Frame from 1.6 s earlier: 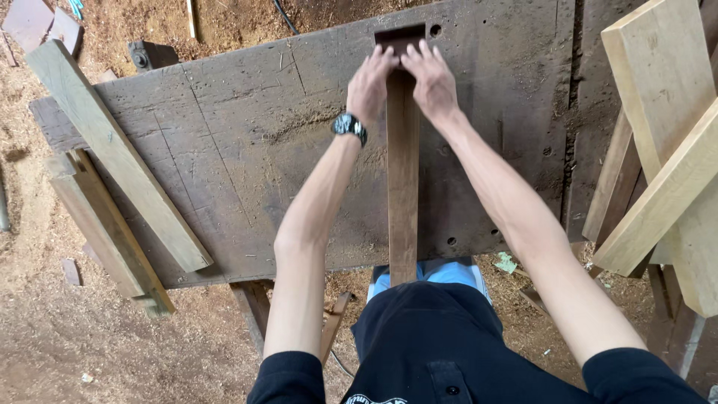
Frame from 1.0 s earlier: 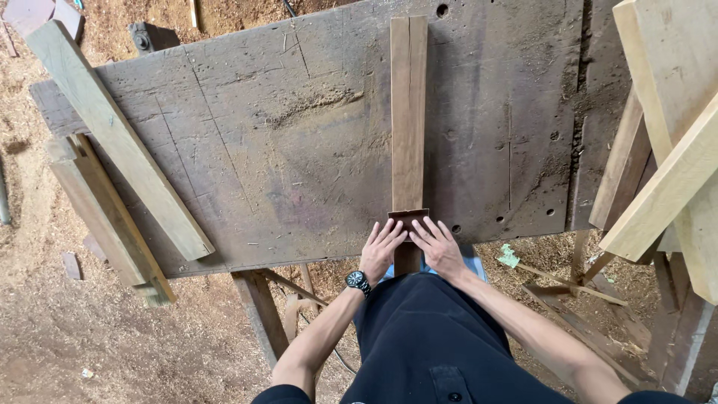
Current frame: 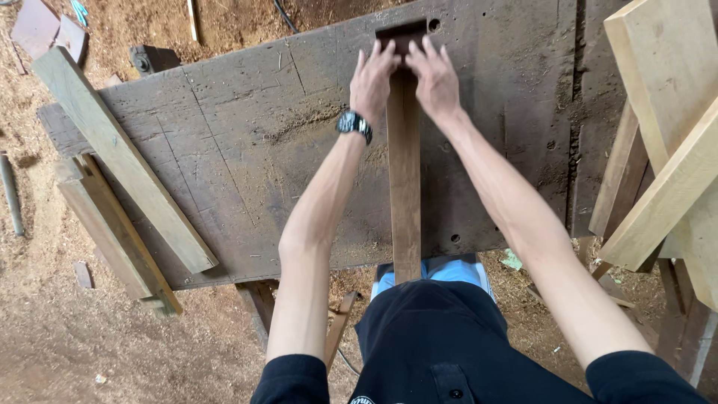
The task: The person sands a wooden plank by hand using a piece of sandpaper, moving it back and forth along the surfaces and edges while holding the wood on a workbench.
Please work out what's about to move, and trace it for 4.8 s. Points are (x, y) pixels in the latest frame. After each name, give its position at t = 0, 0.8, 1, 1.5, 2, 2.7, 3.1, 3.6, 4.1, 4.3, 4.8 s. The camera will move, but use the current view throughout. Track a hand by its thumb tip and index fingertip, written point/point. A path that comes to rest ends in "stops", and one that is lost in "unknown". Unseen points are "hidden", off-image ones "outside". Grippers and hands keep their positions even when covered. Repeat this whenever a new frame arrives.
dark brown sandpaper piece: (402, 37) (402, 211) (400, 150) (390, 18) (399, 173) (402, 113) (390, 20) (401, 195) (402, 152) (398, 74) (394, 75)
left hand: (380, 69)/(396, 60) (385, 235)/(398, 221) (373, 169)/(392, 158) (368, 43)/(375, 26) (378, 198)/(393, 184) (376, 138)/(394, 129) (375, 48)/(382, 30) (382, 219)/(395, 209) (374, 177)/(396, 166) (372, 103)/(392, 93) (369, 114)/(388, 96)
right hand: (420, 63)/(409, 54) (419, 236)/(407, 218) (417, 176)/(402, 160) (406, 40)/(394, 26) (417, 200)/(403, 182) (420, 144)/(405, 127) (414, 52)/(396, 38) (415, 220)/(402, 205) (414, 177)/(402, 165) (414, 101)/(400, 89) (409, 104)/(397, 91)

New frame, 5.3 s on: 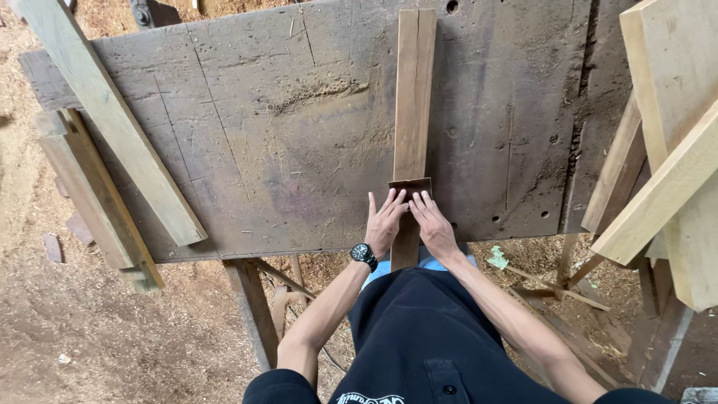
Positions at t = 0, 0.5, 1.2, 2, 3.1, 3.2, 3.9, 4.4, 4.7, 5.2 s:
dark brown sandpaper piece: (411, 189) (413, 65) (430, 132) (430, 109) (418, 61) (422, 78) (421, 33) (419, 77) (423, 4) (426, 5)
left hand: (396, 213)/(407, 203) (386, 97)/(407, 89) (406, 155)/(420, 149) (416, 166)/(413, 142) (419, 173)/(420, 146) stops
right hand: (424, 217)/(412, 200) (428, 99)/(417, 84) (433, 166)/(429, 150) (421, 133)/(426, 108) (414, 86)/(416, 62) (413, 99)/(416, 75) (415, 59)/(415, 36) (412, 98)/(413, 75) (413, 26)/(414, 2) (410, 24)/(408, 0)

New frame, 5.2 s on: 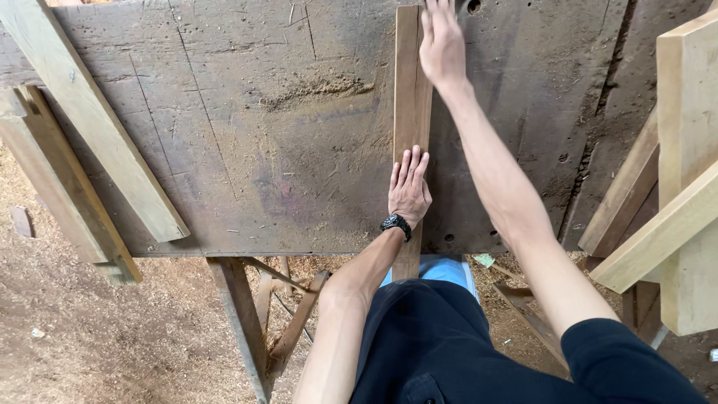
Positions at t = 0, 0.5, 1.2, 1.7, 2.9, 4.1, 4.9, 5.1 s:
dark brown sandpaper piece: (447, 3) (454, 0) (439, 20) (436, 43) (433, 98) (418, 90) (410, 31) (418, 88)
left hand: (420, 180)/(424, 153) (421, 180)/(425, 153) (422, 181)/(426, 153) (423, 180)/(426, 151) (423, 171)/(419, 150) (422, 163)/(415, 139) (441, 182)/(415, 150) (442, 182)/(415, 150)
right hand: (427, 23)/outside (428, 14)/outside (434, 40)/(430, 19) (429, 64)/(427, 41) (428, 119)/(426, 100) (413, 112)/(409, 91) (410, 65)/(405, 42) (421, 113)/(415, 92)

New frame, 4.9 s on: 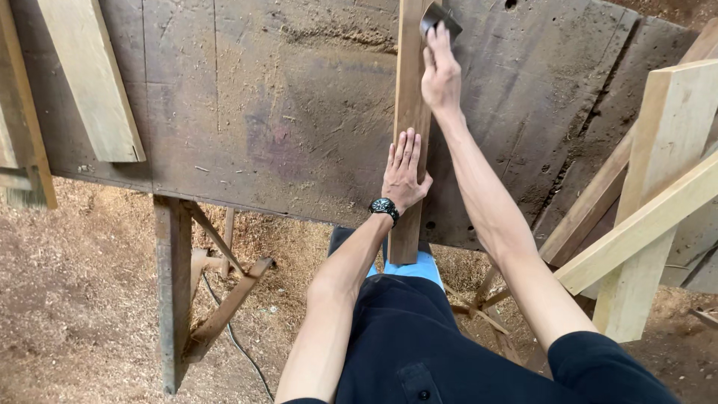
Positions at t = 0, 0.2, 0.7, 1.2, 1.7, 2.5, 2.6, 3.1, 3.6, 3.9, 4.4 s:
dark brown sandpaper piece: (440, 24) (433, 76) (434, 59) (434, 33) (439, 33) (436, 84) (436, 92) (432, 89) (435, 53) (440, 121) (430, 161)
left hand: (426, 174)/(415, 135) (428, 175)/(416, 135) (429, 174)/(415, 133) (429, 174)/(415, 133) (430, 174)/(417, 132) (431, 175)/(418, 134) (430, 176)/(417, 135) (432, 175)/(416, 134) (430, 167)/(416, 131) (423, 163)/(413, 132) (399, 149)/(409, 111)
right hand: (429, 55)/(432, 33) (429, 101)/(429, 80) (428, 88)/(428, 67) (433, 67)/(436, 45) (431, 68)/(439, 44) (434, 104)/(434, 86) (435, 105)/(434, 86) (428, 105)/(429, 82) (429, 82)/(431, 58) (432, 138)/(432, 119) (424, 177)/(424, 156)

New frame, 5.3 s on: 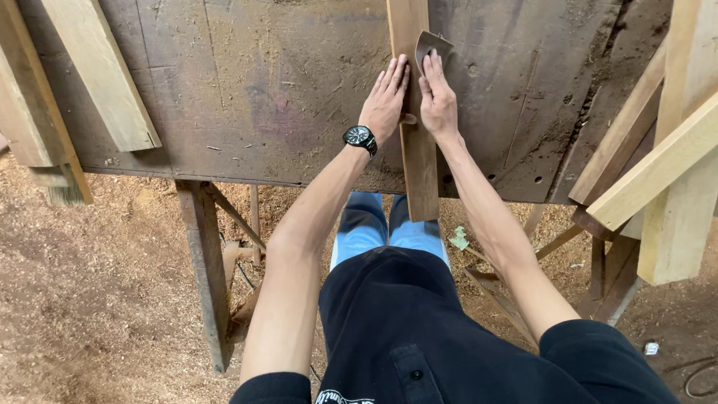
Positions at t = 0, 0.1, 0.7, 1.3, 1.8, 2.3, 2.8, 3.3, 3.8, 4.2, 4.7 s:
dark brown sandpaper piece: (432, 50) (428, 91) (426, 57) (429, 44) (429, 41) (428, 110) (435, 140) (424, 97) (430, 44) (465, 144) (472, 154)
narrow brown wooden plank: (413, 76) (415, 77) (404, 73) (406, 74) (404, 77) (403, 75) (405, 79) (408, 77) (415, 79) (435, 111) (488, 197)
left hand: (414, 121)/(403, 67) (413, 117)/(406, 64) (415, 120)/(403, 65) (417, 120)/(404, 64) (415, 120)/(403, 64) (413, 122)/(404, 64) (412, 120)/(404, 64) (411, 119)/(401, 63) (414, 119)/(402, 64) (423, 106)/(413, 54) (460, 154)/(459, 134)
right hand: (425, 85)/(426, 61) (428, 116)/(429, 92) (425, 86)/(426, 62) (423, 79)/(427, 54) (422, 76)/(423, 51) (426, 128)/(426, 105) (426, 156)/(426, 135) (424, 120)/(424, 98) (421, 79)/(424, 55) (477, 152)/(469, 145) (489, 168)/(491, 147)

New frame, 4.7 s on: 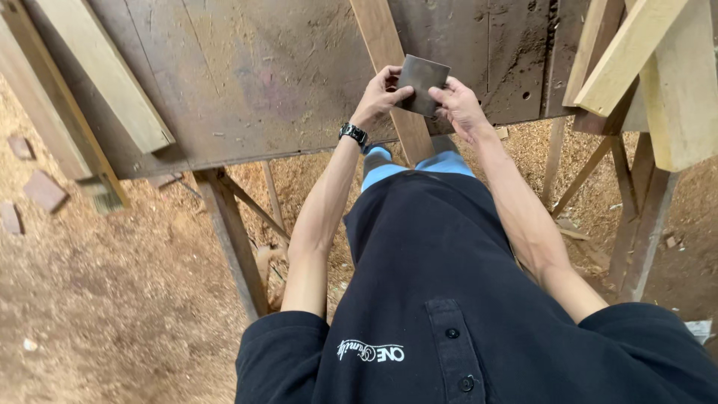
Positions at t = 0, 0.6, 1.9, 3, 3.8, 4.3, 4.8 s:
dark brown sandpaper piece: (421, 85) (381, 88) (362, 33) outside outside outside (346, 25)
narrow brown wooden plank: (384, 43) (384, 43) (312, 17) (317, 16) (313, 6) (316, 19) (289, 1)
left hand: (411, 89)/(407, 74) (379, 107)/(379, 104) (407, 121)/(395, 90) (414, 116)/(407, 89) (411, 120)/(402, 92) (410, 120)/(402, 93) (406, 115)/(391, 93)
right hand: (435, 89)/(435, 75) (397, 106)/(389, 89) (381, 62)/(357, 42) outside outside outside (364, 37)/(336, 27)

